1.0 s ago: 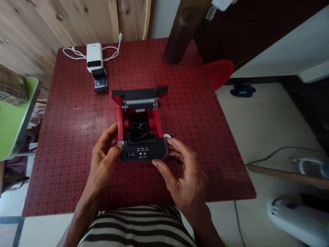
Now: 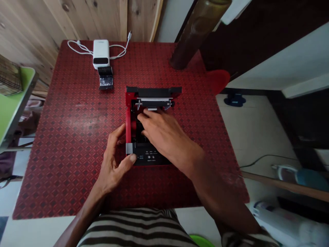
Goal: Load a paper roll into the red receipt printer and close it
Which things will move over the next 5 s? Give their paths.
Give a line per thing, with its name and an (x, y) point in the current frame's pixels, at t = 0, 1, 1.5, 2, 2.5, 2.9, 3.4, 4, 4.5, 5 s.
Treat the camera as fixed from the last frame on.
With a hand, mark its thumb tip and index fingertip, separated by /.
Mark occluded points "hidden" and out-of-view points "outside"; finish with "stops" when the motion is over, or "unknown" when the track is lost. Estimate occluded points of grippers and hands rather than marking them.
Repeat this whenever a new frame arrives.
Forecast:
black paper roll with white end: (142, 128) (180, 127) (184, 119) (175, 123) stops
black paper roll with white end: (176, 144) (176, 144) (176, 144) (176, 144) (174, 143) (200, 144) (142, 127) (144, 130) stops
right hand: (145, 123)/(137, 124) (176, 131)/(172, 122) (178, 119)/(186, 115) (169, 128)/(170, 121) (172, 148)/(165, 140) (190, 146)/(187, 135) (147, 124)/(142, 128) (149, 131)/(139, 135) (147, 132)/(146, 142) (156, 137)/(145, 139)

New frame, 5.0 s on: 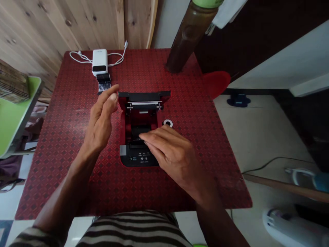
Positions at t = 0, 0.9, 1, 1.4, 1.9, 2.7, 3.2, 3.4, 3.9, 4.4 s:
black paper roll with white end: (140, 132) (140, 132) (140, 132) (140, 132) (140, 132) (140, 132) (140, 132) (140, 132) (140, 132) (134, 127)
right hand: (148, 138)/(137, 140) (151, 147)/(142, 150) (151, 148)/(143, 150) (149, 152)/(147, 147) (164, 155)/(166, 142) (164, 155)/(165, 141) (162, 155)/(167, 139) (163, 154)/(167, 138) (143, 130)/(138, 133) (140, 128)/(133, 128)

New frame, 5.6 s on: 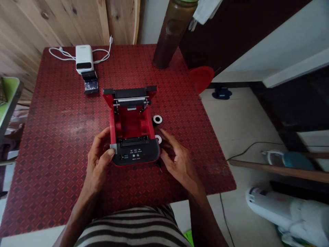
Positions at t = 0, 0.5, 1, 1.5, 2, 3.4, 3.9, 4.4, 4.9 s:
black paper roll with white end: (157, 121) (158, 121) (188, 110) (139, 130) (126, 126) (130, 131) (128, 130) (131, 131) (131, 131)
left hand: (112, 147)/(112, 129) (112, 147)/(112, 129) (112, 146)/(112, 128) (114, 146)/(113, 128) (115, 146)/(113, 128) (113, 147)/(113, 129) (114, 144)/(113, 128) (97, 111)/(100, 100) (95, 93)/(117, 96)
right hand: (162, 149)/(156, 130) (155, 126)/(153, 115) (177, 121)/(177, 105) (145, 134)/(136, 126) (135, 126)/(129, 129) (139, 136)/(130, 146) (139, 132)/(133, 145) (139, 137)/(133, 146) (141, 149)/(133, 151)

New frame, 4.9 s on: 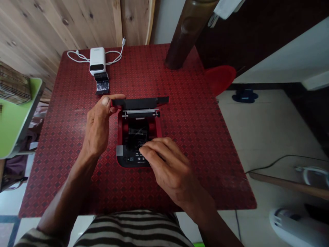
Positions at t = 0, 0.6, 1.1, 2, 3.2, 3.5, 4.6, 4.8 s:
left hand: (104, 95)/(125, 98) (114, 101)/(127, 101) (111, 104)/(126, 106) (125, 137)/(120, 116) (122, 144)/(119, 126) stops
right hand: (146, 152)/(138, 154) (151, 148)/(140, 151) (148, 146)/(138, 149) (149, 149)/(139, 149) (163, 154)/(164, 139) (163, 155)/(164, 139) (137, 128)/(132, 130) (136, 129)/(131, 129)

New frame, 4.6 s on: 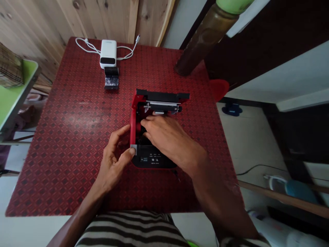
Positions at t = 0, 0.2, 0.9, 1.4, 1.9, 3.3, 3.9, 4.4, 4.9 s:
black paper roll with white end: (145, 131) (146, 129) (185, 113) (174, 119) stops
black paper roll with white end: hidden hidden (174, 147) (174, 147) (174, 147) (146, 131) (147, 131) (147, 132) (152, 132)
left hand: (135, 145)/(132, 127) (135, 145)/(131, 127) (134, 144)/(131, 126) (134, 144)/(131, 125) (134, 145)/(132, 126) (134, 145)/(131, 128) (135, 145)/(131, 128) (133, 145)/(132, 129) (132, 97)/(135, 90)
right hand: (147, 128)/(141, 130) (147, 129)/(142, 129) (176, 115)/(184, 114) (168, 123)/(172, 119) (180, 140)/(177, 135) (151, 126)/(146, 130) (153, 127)/(141, 127) (147, 135)/(144, 144) (160, 146)/(150, 149)

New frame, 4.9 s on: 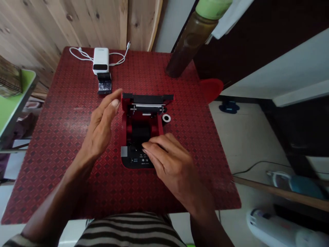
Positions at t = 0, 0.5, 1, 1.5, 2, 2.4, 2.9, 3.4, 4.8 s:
left hand: (118, 101)/(124, 94) (128, 116)/(126, 110) (131, 136)/(125, 117) (130, 136)/(124, 117) (126, 147)/(123, 129) stops
right hand: (150, 146)/(141, 150) (152, 152)/(141, 149) (149, 150)/(143, 150) (148, 152)/(143, 148) (155, 165)/(170, 145) (154, 166)/(171, 144) (153, 165)/(164, 144) (145, 135)/(136, 133) (145, 132)/(143, 125)

